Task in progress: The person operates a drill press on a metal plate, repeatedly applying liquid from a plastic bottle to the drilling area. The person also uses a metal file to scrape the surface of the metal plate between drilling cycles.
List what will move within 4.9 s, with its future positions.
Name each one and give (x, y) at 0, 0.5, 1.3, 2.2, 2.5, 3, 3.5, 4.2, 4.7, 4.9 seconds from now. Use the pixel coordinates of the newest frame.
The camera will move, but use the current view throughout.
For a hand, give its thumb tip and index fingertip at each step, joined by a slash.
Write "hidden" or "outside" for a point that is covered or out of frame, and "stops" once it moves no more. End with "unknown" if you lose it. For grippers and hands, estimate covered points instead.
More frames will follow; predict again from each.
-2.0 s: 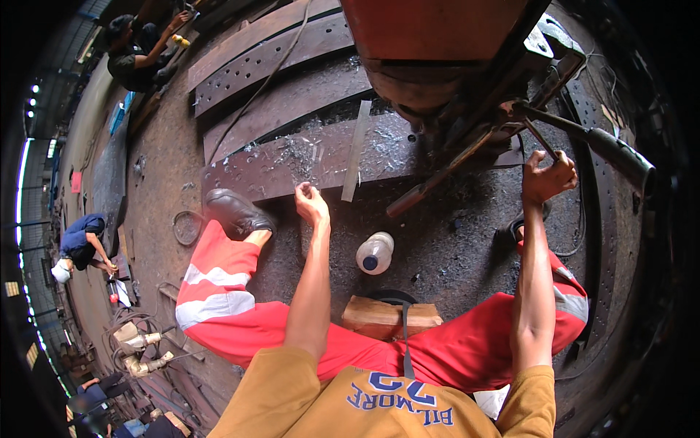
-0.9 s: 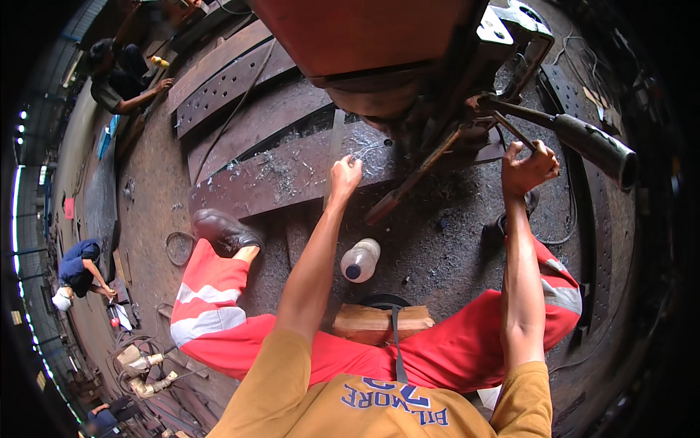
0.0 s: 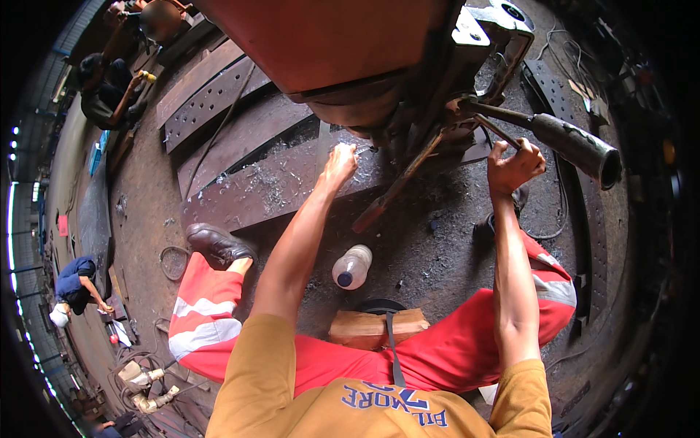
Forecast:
plastic bottle with blue cap: (352, 267) (352, 267) (352, 267) (352, 267) (352, 267) (352, 267) (356, 255) (381, 226) stops
three-spoke drill press feed handle: (459, 107) (443, 99) (449, 104) (475, 94) (452, 98) (466, 109) stops
thin bent wire hook: (359, 150) (276, 193) (286, 211) stops
left hand: (356, 154)/(354, 149) (278, 205)/(268, 201) (457, 136)/(449, 142) (446, 242)/(440, 264) (411, 259)/(406, 285) (297, 252)/(294, 244) (375, 265)/(349, 238) (386, 207)/(374, 206) (384, 199)/(380, 202) (385, 196)/(382, 201)
right hand: (507, 142)/(521, 138) (502, 140)/(518, 135) (508, 146)/(522, 141) (553, 131)/(556, 120) (492, 52)/(507, 38) (345, 203)/(354, 195) (417, 186)/(419, 186) (482, 213)/(490, 206) (441, 231)/(452, 219) (398, 251)/(401, 236)

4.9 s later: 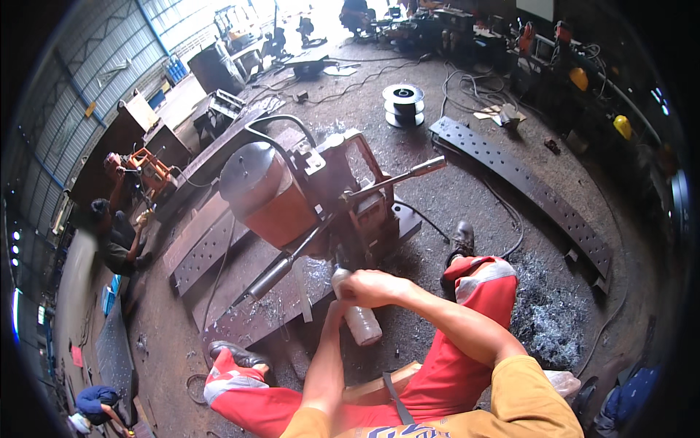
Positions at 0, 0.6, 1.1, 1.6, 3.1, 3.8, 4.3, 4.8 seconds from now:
plastic bottle with blue cap: (357, 310) (361, 325) (365, 321) (358, 308) (360, 312) (366, 324) (368, 322) (361, 315)
left hand: (354, 290)/(356, 296) (353, 281)/(351, 286) (365, 292)/(357, 299) (369, 289)/(360, 301) (371, 295)/(361, 300) (363, 296)/(355, 298) (364, 294)/(355, 300) (369, 294)/(356, 304)
right hand: (348, 305)/(349, 297) (217, 292)/(216, 290) (234, 285)/(233, 281) (226, 283)/(227, 279) (232, 285)/(234, 280) stops

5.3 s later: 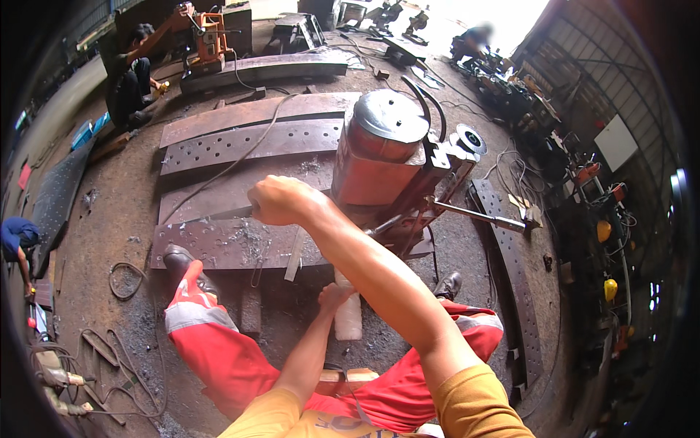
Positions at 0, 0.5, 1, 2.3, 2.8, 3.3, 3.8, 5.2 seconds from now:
three-spoke drill press feed handle: (431, 204) (426, 205) (420, 203) (410, 210) stops

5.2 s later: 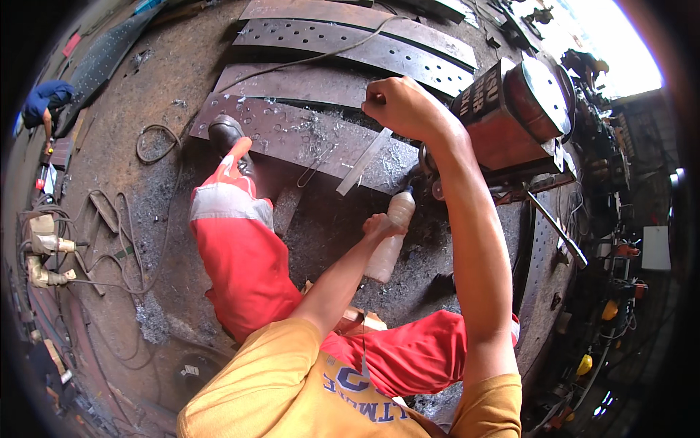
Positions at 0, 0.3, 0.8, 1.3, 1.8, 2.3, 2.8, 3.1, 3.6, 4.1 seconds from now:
plastic bottle with blue cap: (390, 234) (392, 232) (390, 232) (386, 232) (380, 247) (367, 249) (376, 256) stops
three-spoke drill press feed handle: (525, 189) (527, 189) (525, 186) (525, 188) (527, 190) (527, 189) (544, 211) (532, 195) (525, 187) (524, 186)
left hand: (406, 232)/(383, 222) (407, 230)/(385, 219) (405, 229)/(385, 219) (401, 231)/(381, 219) (376, 262)/(376, 232) (347, 246)/(348, 234) (433, 135)/(428, 135) (464, 185)/(427, 161) (455, 193)/(442, 164) (450, 186)/(439, 170)
right hand: (366, 106)/(373, 103) (371, 104)/(373, 97) (369, 99)/(372, 95) (366, 98)/(370, 93) (365, 97)/(366, 90) (364, 93)/(370, 87) (412, 46)/(422, 40) (528, 168)/(530, 171) (440, 257)/(443, 248) (432, 253)/(435, 243)

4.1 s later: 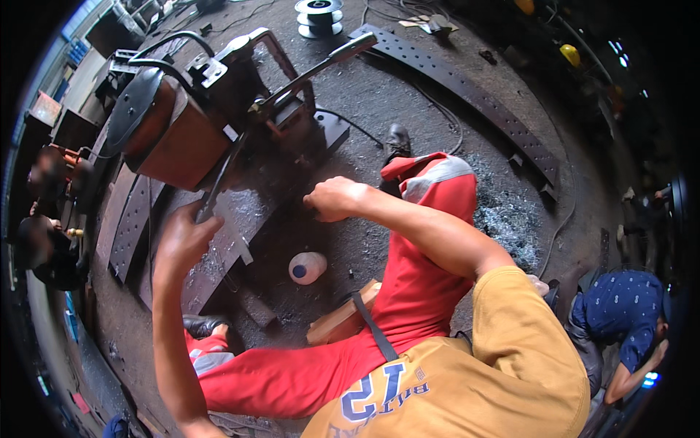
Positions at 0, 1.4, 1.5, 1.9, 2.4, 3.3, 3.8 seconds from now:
plastic bottle with blue cap: (307, 268) (307, 268) (308, 268) (296, 257) (292, 271) stops
left hand: (220, 217)/(211, 216) (216, 218)/(212, 207) (219, 217)/(214, 207) (223, 214)/(213, 197) (222, 212)/(212, 212) (223, 216)/(215, 206) (225, 215)/(214, 206)
right hand: (321, 217)/(316, 207) (324, 286)/(320, 246) (315, 285)/(316, 244) (303, 271)/(308, 248) (288, 267)/(296, 257) (286, 260)/(289, 257) (285, 258)/(287, 258)

